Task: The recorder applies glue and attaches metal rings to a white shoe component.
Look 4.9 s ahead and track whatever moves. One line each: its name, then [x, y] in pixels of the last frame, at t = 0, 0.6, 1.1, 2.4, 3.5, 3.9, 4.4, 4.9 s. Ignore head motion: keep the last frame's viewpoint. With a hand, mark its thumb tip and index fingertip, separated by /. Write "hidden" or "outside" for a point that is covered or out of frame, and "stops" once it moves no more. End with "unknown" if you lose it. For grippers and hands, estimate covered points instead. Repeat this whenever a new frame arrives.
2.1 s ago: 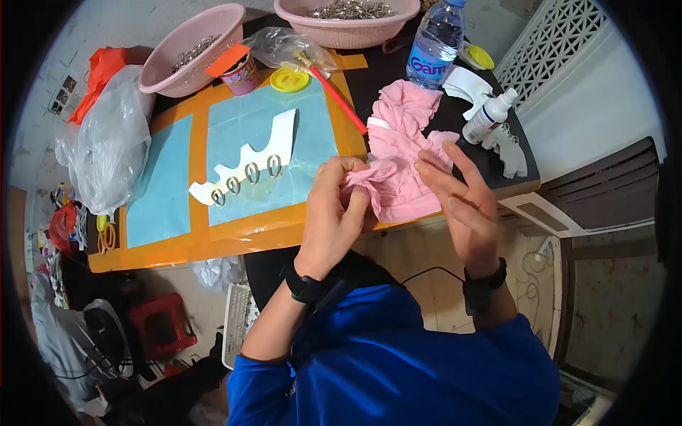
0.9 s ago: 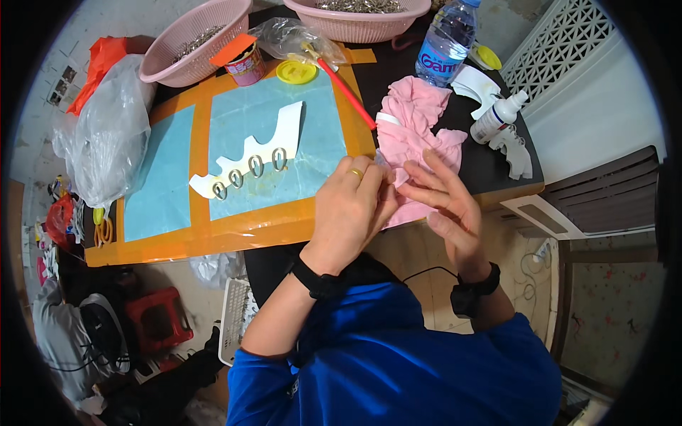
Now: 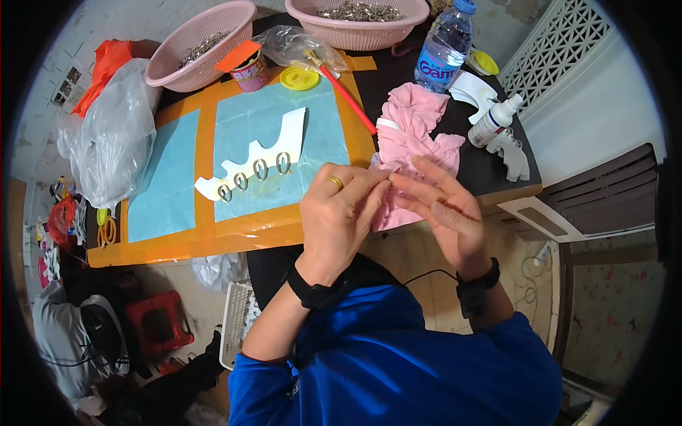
white spray bottle: [493, 122] [492, 118] [482, 229] [471, 259] [465, 258] [447, 246] [430, 248] [434, 253]
left hand: [380, 186]/[382, 171] [386, 154]/[424, 162] [416, 162]/[458, 183] [444, 201]/[459, 231] [447, 225]/[452, 234] [448, 253]/[443, 225] [433, 256]/[437, 225] [430, 262]/[440, 235]
right hand: [433, 204]/[412, 158] [479, 117]/[512, 87] [465, 238]/[469, 184] [457, 264]/[462, 231] [449, 260]/[461, 226] [426, 264]/[447, 229] [462, 243]/[449, 231] [448, 246]/[440, 240]

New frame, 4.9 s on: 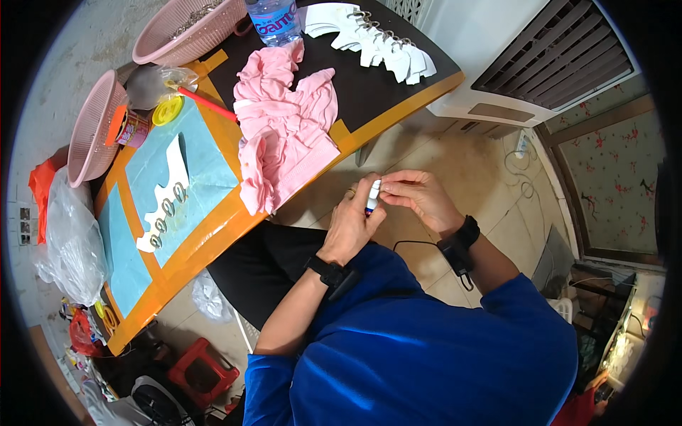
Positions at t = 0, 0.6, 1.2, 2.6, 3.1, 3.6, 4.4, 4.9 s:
white spray bottle: [372, 199] [374, 199] [379, 196] [317, 23] [315, 34] stops
left hand: [379, 207]/[376, 176] [380, 209]/[378, 176] [386, 207]/[384, 173] [344, 40]/[311, 18] [339, 178]/[338, 166] [332, 218]/[333, 205] [321, 207]/[324, 198] [321, 211]/[317, 203]
right hand: [390, 184]/[381, 180] [387, 181]/[379, 178] [394, 182]/[382, 182] [402, 145]/[394, 139] [371, 159]/[360, 151] [344, 189]/[337, 179] [345, 177]/[334, 185] [347, 194]/[335, 193]

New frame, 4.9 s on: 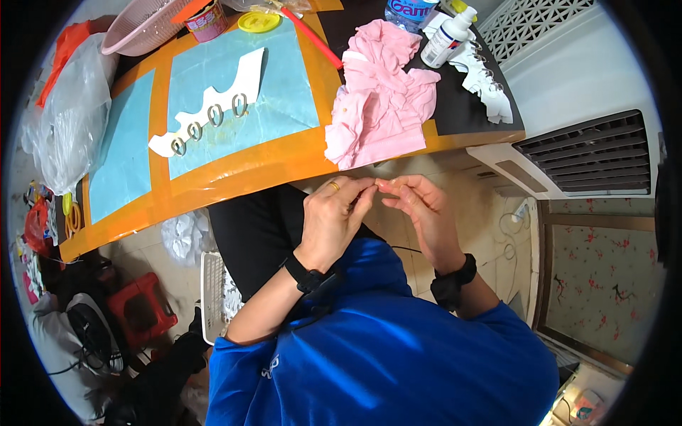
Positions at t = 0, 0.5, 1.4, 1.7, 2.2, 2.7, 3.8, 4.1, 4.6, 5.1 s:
left hand: [370, 191]/[369, 182] [372, 186]/[370, 181] [367, 191]/[363, 188] [371, 191]/[368, 183] [368, 193]/[366, 186] [363, 185]/[356, 182] [362, 194]/[357, 189] [360, 188]/[353, 184] [359, 198]/[359, 186] [360, 200]/[355, 193]
right hand: [402, 186]/[388, 180] [404, 196]/[392, 184] [407, 195]/[392, 180] [409, 191]/[395, 174] [396, 197]/[388, 173] [406, 190]/[387, 171] [409, 192]/[385, 179] [407, 193]/[384, 179] [407, 190]/[385, 176] [389, 203]/[384, 171]

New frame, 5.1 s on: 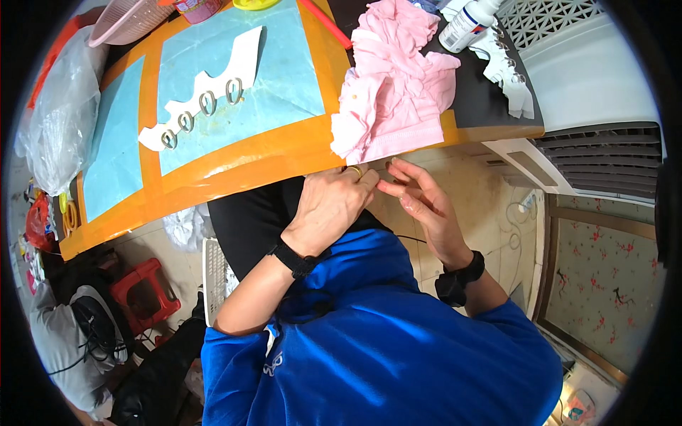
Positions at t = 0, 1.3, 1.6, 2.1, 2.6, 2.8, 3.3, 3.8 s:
right hand: [399, 196]/[395, 161] [396, 205]/[381, 180] [394, 209]/[379, 183] [386, 211]/[377, 179] [386, 214]/[376, 189] stops

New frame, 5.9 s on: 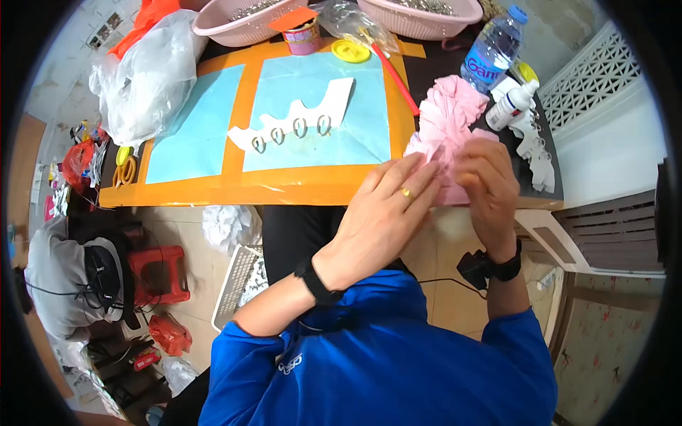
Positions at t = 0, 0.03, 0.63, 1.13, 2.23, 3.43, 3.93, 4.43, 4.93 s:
pink cloth: [448, 133] [446, 133] [444, 136] [406, 154] stops
white shoe component with metal rings: [298, 118] [298, 118] [298, 118] [301, 121] [317, 122] [334, 121] [336, 131] [332, 135] [322, 134]
left hand: [415, 213]/[435, 186] [412, 206]/[433, 178] [406, 186]/[412, 173] [271, 150]/[223, 101] [291, 83]/[277, 49] [329, 165]/[348, 132] [336, 206]/[344, 164] [295, 191]/[295, 157] [266, 164]/[268, 139]
right hand: [448, 177]/[452, 159] [446, 170]/[450, 147] [444, 160]/[468, 157] [370, 92]/[337, 83] [389, 154]/[346, 125] [342, 75]/[327, 62] [360, 82]/[346, 67] [384, 111]/[376, 96] [374, 97]/[366, 92]

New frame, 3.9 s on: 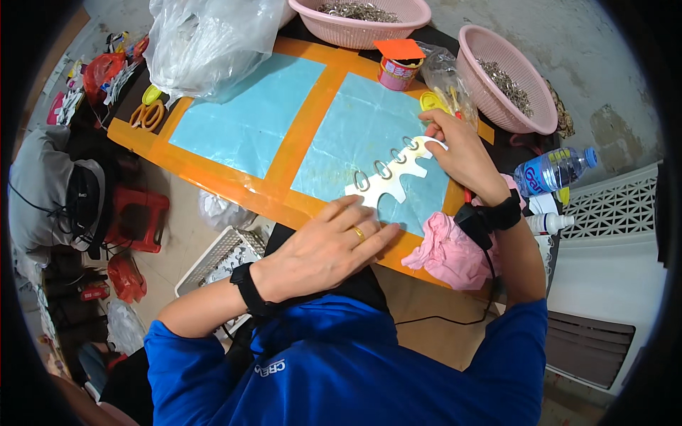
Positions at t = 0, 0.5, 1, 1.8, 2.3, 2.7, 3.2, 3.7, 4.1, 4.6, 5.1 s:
pink cloth: [455, 247] [455, 247] [455, 247] [455, 247] [489, 220] [490, 221] [483, 226] [489, 214] [462, 237] [485, 223] [485, 223]
white shoe component with metal rings: [390, 179] [385, 182] [381, 182] [377, 181] stops
left hand: [369, 256]/[395, 225] [335, 227]/[351, 197] [318, 189]/[331, 165] [391, 247]/[408, 214] [473, 245]/[492, 219] [469, 248]/[488, 231] [459, 241]/[475, 220] [478, 261]/[485, 240] [333, 162]/[341, 141] [343, 165]/[339, 152] [342, 166]/[347, 144]
right hand: [431, 142]/[424, 120] [441, 181]/[440, 164] [444, 171]/[439, 162] [470, 205]/[474, 184] [461, 258]/[465, 246] [468, 267]/[468, 245] [460, 259]/[477, 226] [463, 251]/[473, 232] [503, 214]/[500, 199] [378, 159]/[375, 147] [354, 130]/[341, 133]

